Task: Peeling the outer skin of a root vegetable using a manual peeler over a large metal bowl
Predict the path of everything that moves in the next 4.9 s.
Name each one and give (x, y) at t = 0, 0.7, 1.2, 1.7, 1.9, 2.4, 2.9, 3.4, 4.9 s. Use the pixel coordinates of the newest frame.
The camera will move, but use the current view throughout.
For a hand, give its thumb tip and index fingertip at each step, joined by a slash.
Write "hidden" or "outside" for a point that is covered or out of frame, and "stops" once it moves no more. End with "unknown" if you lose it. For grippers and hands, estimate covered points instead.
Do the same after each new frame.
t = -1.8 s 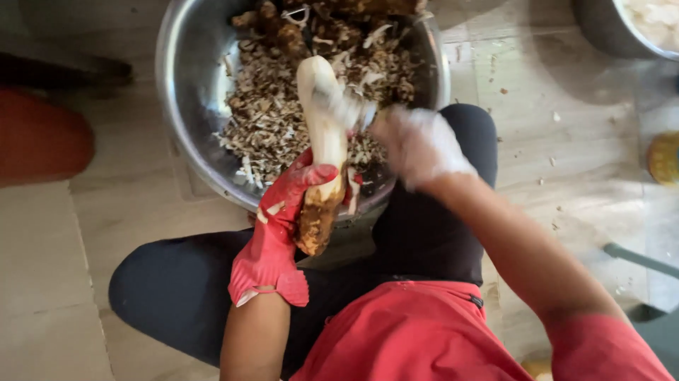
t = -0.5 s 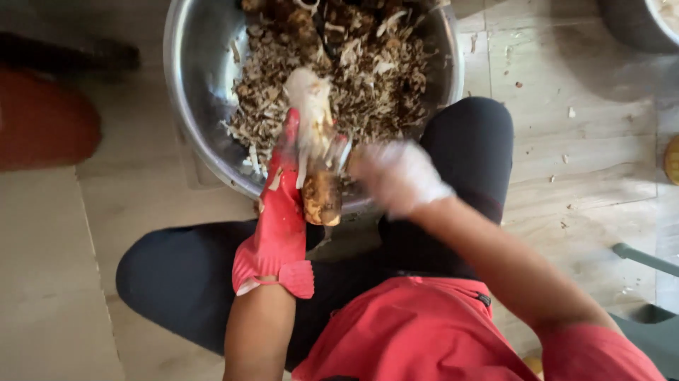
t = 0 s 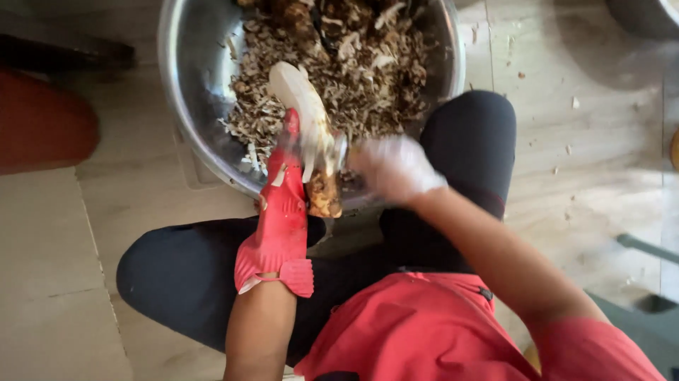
long partly peeled root vegetable: (315, 138) (319, 142) (321, 140) (318, 134) (316, 156) (313, 138) (321, 142) (324, 128) (315, 132)
metal peeler with yellow handle: (324, 148) (310, 174) (346, 91) (353, 90) (366, 99) (310, 186) (339, 89) (316, 149) (342, 90)
left hand: (288, 117)/(327, 134) (288, 114)/(319, 114) (291, 119)/(326, 123) (295, 121)/(327, 117) (316, 135)/(317, 132) (307, 142)/(326, 120) (290, 122)/(331, 126) (301, 117)/(340, 118) (292, 141)/(314, 145)
right hand: (356, 165)/(370, 160) (359, 178)/(361, 167) (359, 127)/(372, 127) (370, 122)/(381, 127) (381, 132)/(378, 139) (351, 187)/(356, 173) (356, 129)/(371, 126) (346, 155)/(365, 150) (353, 126)/(371, 131)

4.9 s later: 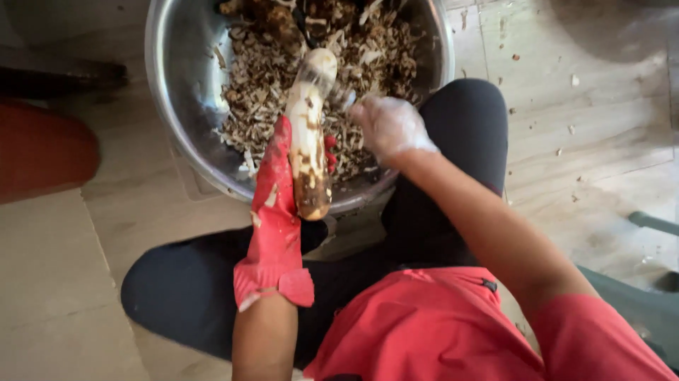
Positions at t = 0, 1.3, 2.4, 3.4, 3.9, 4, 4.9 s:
long partly peeled root vegetable: (308, 133) (293, 125) (304, 113) (317, 117) (313, 116) (315, 119) (297, 103)
metal peeler with yellow handle: (331, 90) (338, 69) (342, 116) (315, 161) (310, 165) (323, 132) (311, 132)
left hand: (285, 144)/(308, 147) (259, 123)/(309, 120) (315, 126)/(303, 113) (289, 116)/(328, 118) (311, 101)/(341, 122) (285, 116)/(318, 120) (323, 129)/(331, 141)
right hand: (345, 125)/(364, 129) (353, 97)/(365, 106) (371, 149)/(374, 142) (360, 162)/(361, 166) (341, 181)/(362, 161) (345, 154)/(365, 140) (348, 132)/(370, 127)

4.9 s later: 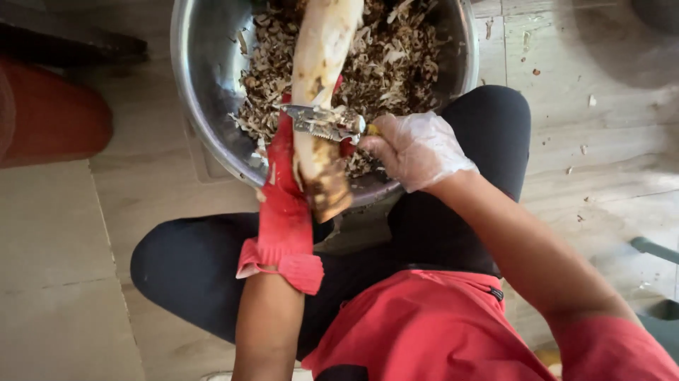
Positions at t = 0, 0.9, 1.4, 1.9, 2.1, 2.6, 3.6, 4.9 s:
long partly peeled root vegetable: (313, 95) (317, 97) (327, 101) (332, 103) (332, 104) (323, 101) (329, 97) (332, 105)
metal peeler with yellow handle: (329, 123) (335, 157) (338, 143) (339, 144) (341, 126) (394, 64) (351, 171) (352, 116)
left hand: (336, 123)/(344, 136) (290, 100)/(322, 96) (296, 102)/(341, 109) (337, 120)/(346, 141) (321, 139)/(320, 129) (293, 108)/(337, 95) (294, 97)/(348, 104) (304, 107)/(339, 103)
right hand: (367, 126)/(388, 122) (365, 171)/(385, 163) (365, 170)/(384, 163) (360, 169)/(384, 166) (363, 147)/(380, 142) (416, 84)/(401, 122) (377, 179)/(394, 179) (369, 149)/(388, 152)

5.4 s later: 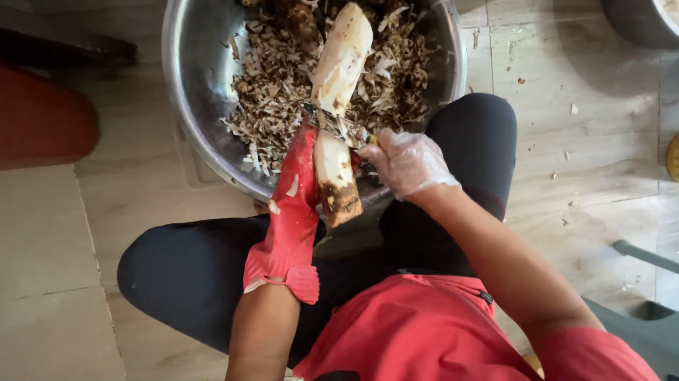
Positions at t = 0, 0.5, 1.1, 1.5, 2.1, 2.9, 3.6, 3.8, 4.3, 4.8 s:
long partly peeled root vegetable: (331, 112) (327, 118) (325, 110) (334, 117) (344, 119) (341, 124) (335, 109) (326, 110) (297, 99) (263, 125)
metal peeler with yellow handle: (339, 127) (346, 116) (343, 126) (359, 88) (343, 121) (367, 53) (427, 38) (361, 83) (329, 172) (344, 140)
left hand: (310, 119)/(339, 117) (297, 118)/(336, 124) (299, 141)/(340, 108) (366, 139)/(323, 97) (363, 159)/(339, 101) (359, 161)/(335, 99) (315, 123)/(351, 124) (306, 114)/(344, 115) (273, 105)/(324, 106) (263, 115)/(289, 110)
right hand: (362, 157)/(385, 156) (369, 141)/(390, 143) (372, 154)/(393, 157) (378, 118)/(407, 124) (389, 118)/(377, 120) (402, 89)/(381, 89) (425, 68)/(425, 69) (383, 115)/(385, 108) (357, 180)/(363, 162) (361, 170)/(371, 158)

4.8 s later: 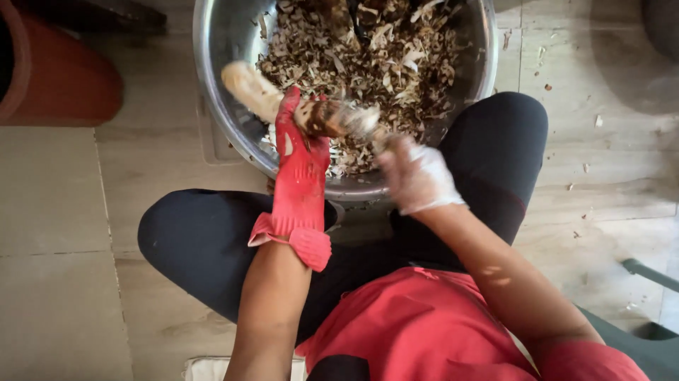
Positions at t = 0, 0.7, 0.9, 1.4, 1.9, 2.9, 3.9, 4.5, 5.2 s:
long partly peeled root vegetable: (280, 106) (266, 95) (255, 109) (258, 106) (253, 91) (254, 78) (302, 76) (319, 80) (335, 88)
metal peeler with yellow handle: (363, 126) (372, 102) (326, 146) (327, 141) (332, 141) (336, 154) (361, 99) (336, 168) (350, 112)
left hand: (282, 96)/(308, 93) (289, 91)/(312, 95) (272, 94)/(283, 99) (285, 93)/(279, 104) (290, 92)/(274, 90) (278, 80)/(272, 72) (307, 88)/(330, 99) (302, 78)/(327, 74) (313, 80)/(348, 102)
right hand: (378, 158)/(388, 147) (374, 103)/(387, 116) (351, 169)/(374, 160) (356, 165)/(378, 158) (357, 163)/(380, 162) (366, 172)/(389, 163) (376, 130)/(389, 123) (363, 187)/(389, 169) (375, 138)/(389, 129)

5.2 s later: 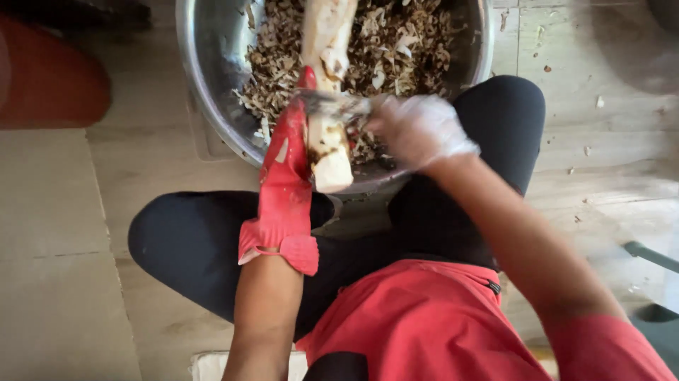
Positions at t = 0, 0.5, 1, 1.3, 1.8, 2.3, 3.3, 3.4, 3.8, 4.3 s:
long partly peeled root vegetable: (325, 83) (322, 85) (315, 83) (309, 75) (310, 76) (303, 71) (309, 54) (309, 49) (314, 47) (309, 56)
metal peeler with yellow handle: (339, 107) (319, 166) (326, 142) (329, 126) (329, 133) (337, 108) (344, 73) (341, 95) (308, 134) (351, 68)
left hand: (300, 75)/(339, 96) (296, 77)/(332, 73) (287, 73)/(337, 67) (282, 79)/(325, 54) (286, 72)/(326, 55) (284, 73)/(321, 55) (297, 58)/(324, 54) (298, 53)/(326, 44) (294, 45)/(333, 50) (283, 48)/(327, 48)
right hand: (366, 133)/(380, 123) (362, 167)/(371, 148) (356, 163)/(364, 144) (364, 144)/(370, 138) (363, 153)/(373, 145) (367, 140)/(377, 136) (375, 108)/(376, 103) (374, 117)/(375, 119) (349, 143)/(362, 132) (369, 107)/(386, 108)

